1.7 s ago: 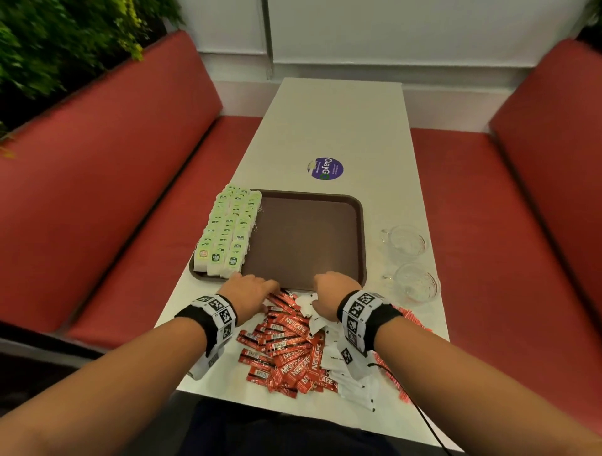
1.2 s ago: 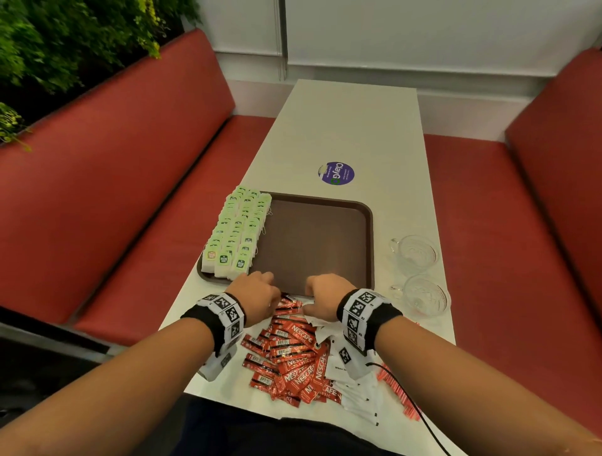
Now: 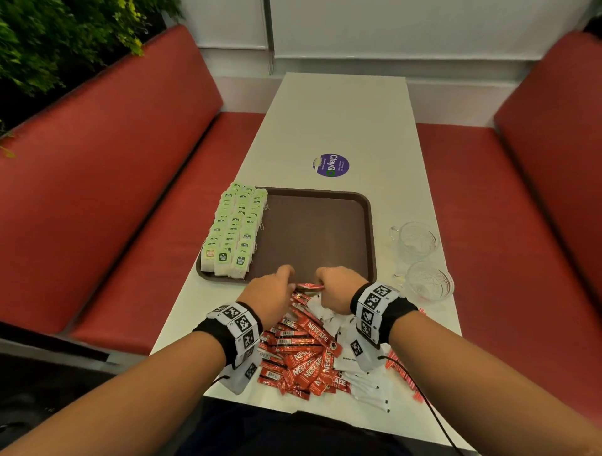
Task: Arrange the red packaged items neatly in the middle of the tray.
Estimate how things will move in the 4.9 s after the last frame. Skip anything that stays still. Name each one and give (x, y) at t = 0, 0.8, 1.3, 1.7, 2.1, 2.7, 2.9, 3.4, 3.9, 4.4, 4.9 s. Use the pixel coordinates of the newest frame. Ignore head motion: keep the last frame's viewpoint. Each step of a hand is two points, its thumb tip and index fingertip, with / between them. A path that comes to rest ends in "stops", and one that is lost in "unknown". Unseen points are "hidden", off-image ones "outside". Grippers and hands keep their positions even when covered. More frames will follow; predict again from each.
red Nescafe sachet: hidden hidden (296, 266) (295, 257) (284, 214) (292, 198) (292, 199) (286, 194) stops
red Nescafe sachet: (309, 287) (324, 275) (318, 257) (309, 244) (311, 218) (315, 213) (309, 218) (306, 222) (290, 222) (289, 203) (286, 198)
left hand: (295, 282)/(292, 271) (296, 308)/(298, 305) (286, 259)/(288, 267) (290, 258)/(292, 257) (275, 215)/(278, 213) (287, 198)/(286, 197) (290, 198)/(289, 197) (300, 221)/(299, 222) (285, 223)/(283, 220) (281, 203)/(283, 201) (290, 211)/(290, 213)
right hand: (327, 292)/(320, 289) (327, 281)/(322, 284) (305, 265)/(308, 271) (299, 247)/(303, 255) (315, 225)/(312, 236) (315, 218)/(315, 226) (314, 223)/(311, 228) (306, 234)/(316, 219) (301, 291)/(315, 297) (307, 294)/(314, 296) (307, 295)/(312, 297)

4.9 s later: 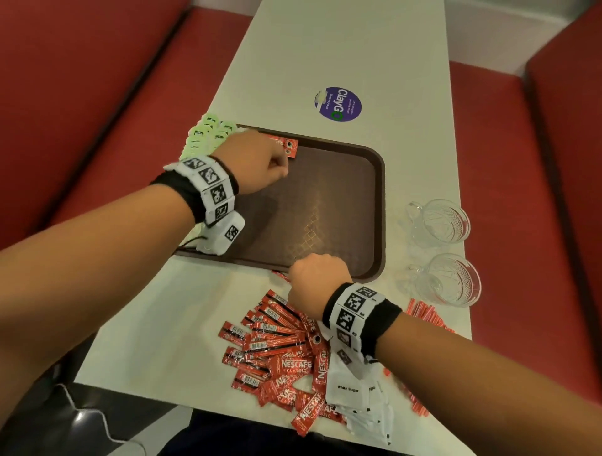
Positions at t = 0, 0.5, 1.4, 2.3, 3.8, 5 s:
red Nescafe sachet: hidden (311, 268) (308, 282) (281, 194) (284, 154) (284, 154)
red Nescafe sachet: hidden (316, 258) (334, 271) (329, 211) (327, 202) (289, 163)
left hand: (284, 168)/(283, 171) (278, 302)/(281, 295) (295, 280)/(295, 271) (278, 191)/(276, 183) (317, 197)/(317, 198) (279, 158)/(281, 159)
right hand: (299, 283)/(306, 289) (305, 270)/(309, 276) (312, 289)/(325, 284) (328, 215)/(337, 220) (325, 205)/(326, 208) (290, 298)/(299, 298)

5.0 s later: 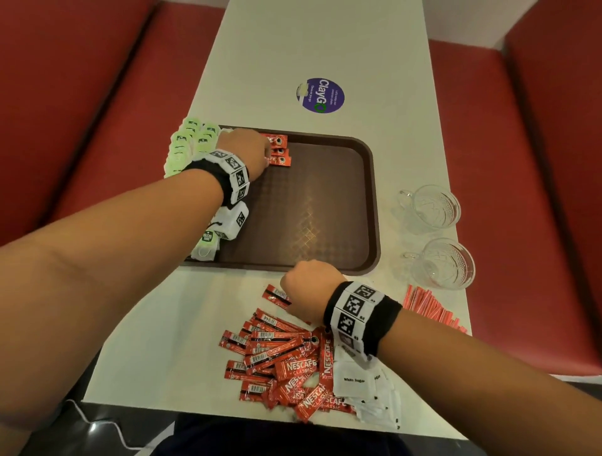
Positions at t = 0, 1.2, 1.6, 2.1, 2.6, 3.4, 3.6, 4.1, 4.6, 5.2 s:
red Nescafe sachet: hidden (293, 334) (311, 303) (277, 221) (280, 176) (286, 164) (270, 161) stops
red Nescafe sachet: (277, 297) (319, 284) (327, 266) (323, 232) (322, 223) (330, 222) (323, 219) (308, 228) (268, 218) (266, 173)
red Nescafe sachet: hidden (287, 293) (278, 289) (278, 289) (278, 289) (278, 289) (278, 289) (278, 289) (273, 283) (269, 296)
left hand: (266, 157)/(268, 157) (271, 305)/(269, 303) (280, 278)/(275, 274) (262, 214)/(261, 213) (260, 180)/(263, 180) (290, 158)/(272, 152) (295, 144)/(281, 143) (297, 225)/(300, 224) (265, 213)/(262, 211) (254, 175)/(259, 174)
right hand: (290, 296)/(299, 295) (311, 284)/(315, 288) (304, 267)/(314, 278) (309, 230)/(317, 231) (317, 227)/(318, 235) (330, 224)/(323, 238) (329, 220)/(320, 227) (310, 229)/(310, 224) (279, 291)/(305, 288) (290, 291)/(297, 290)

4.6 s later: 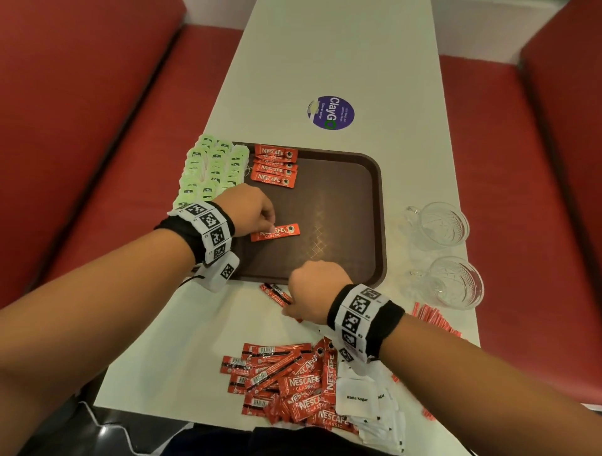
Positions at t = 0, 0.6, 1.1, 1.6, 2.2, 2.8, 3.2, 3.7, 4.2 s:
red Nescafe sachet: (276, 232) (276, 188) (275, 183) stops
red Nescafe sachet: (278, 296) (275, 310) (282, 270) (289, 263) (281, 226) (277, 193) stops
red Nescafe sachet: hidden hidden hidden hidden hidden hidden (269, 311) (290, 270) (293, 271)
red Nescafe sachet: hidden hidden hidden hidden hidden hidden (276, 305) (306, 274) (328, 259)
left hand: (273, 227)/(270, 225) (264, 190)/(269, 188) (301, 216)/(268, 229) (293, 264)/(292, 260) (275, 228)/(272, 220) (268, 195)/(268, 190) (290, 217)/(282, 219) (289, 271)/(289, 271) (272, 277)/(279, 278)
right hand: (284, 305)/(309, 302) (296, 305)/(302, 304) (295, 278)/(305, 277) (295, 265)/(306, 267) (277, 368)/(279, 335) (282, 338)/(283, 328) (284, 313)/(289, 310) (302, 277)/(313, 275) (320, 264)/(308, 274)

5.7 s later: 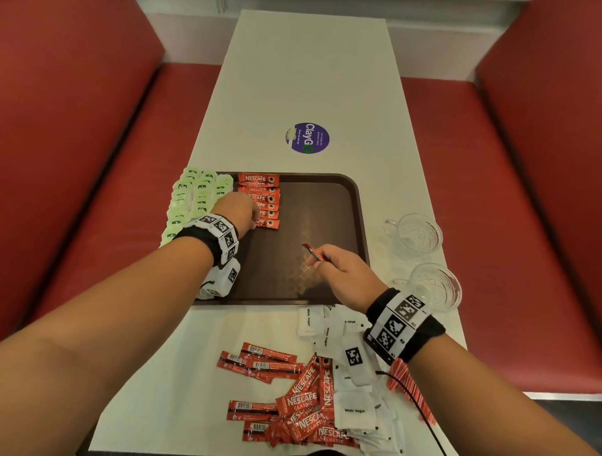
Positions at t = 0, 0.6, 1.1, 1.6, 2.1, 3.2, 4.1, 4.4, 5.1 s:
red Nescafe sachet: (312, 252) (299, 252) (267, 247) (267, 228) (260, 231) stops
red Nescafe sachet: (269, 354) (269, 354) (269, 354) (269, 354) (265, 350) (275, 301) (262, 249) (264, 235) (261, 238)
red Nescafe sachet: (277, 368) (277, 368) (277, 368) (277, 368) (273, 358) hidden (301, 261) (307, 264) (304, 259)
left hand: (251, 220)/(251, 218) (299, 246)/(296, 246) (259, 244)/(261, 239) (254, 225)/(255, 223) (258, 287)/(260, 289) (254, 307)/(252, 308) (255, 245)/(255, 239) (250, 230)/(256, 229) (298, 217)/(290, 223)
right hand: (315, 258)/(308, 265) (305, 250)/(301, 250) (280, 304)/(285, 288) (269, 365)/(270, 330) (286, 344)/(283, 342) (288, 292)/(300, 305) (296, 267)/(301, 267) (302, 268)/(307, 271) (310, 266)/(306, 266)

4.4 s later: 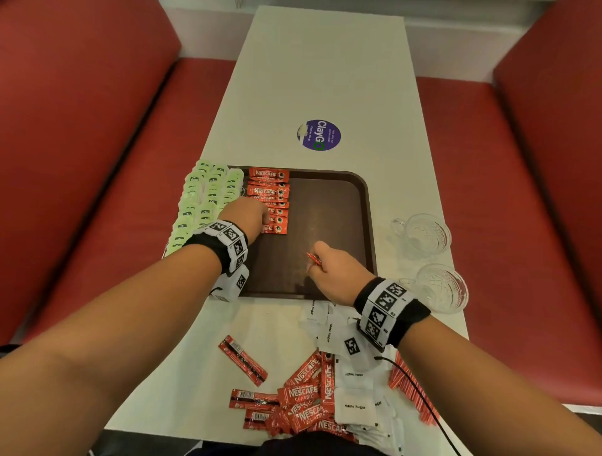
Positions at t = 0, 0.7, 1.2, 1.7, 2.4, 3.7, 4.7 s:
red Nescafe sachet: (313, 259) (310, 254) (275, 266) (274, 251) (271, 232) (266, 234) (266, 234)
red Nescafe sachet: (243, 360) (243, 360) (243, 360) (243, 360) (243, 360) (243, 326) (271, 255)
bunch of red Nescafe sachets: hidden hidden (308, 381) (308, 381) (301, 387) (283, 336) (295, 260)
left hand: (259, 223)/(265, 223) (306, 213)/(298, 218) (261, 264)/(261, 263) (263, 255)/(264, 252) (255, 228)/(258, 228) (235, 331)/(231, 325) (264, 257)/(267, 250)
right hand: (308, 263)/(313, 266) (316, 261)/(312, 261) (307, 292)/(309, 280) (294, 374)/(292, 341) (300, 417)/(294, 370) (277, 324)/(275, 318) (278, 256)/(285, 262)

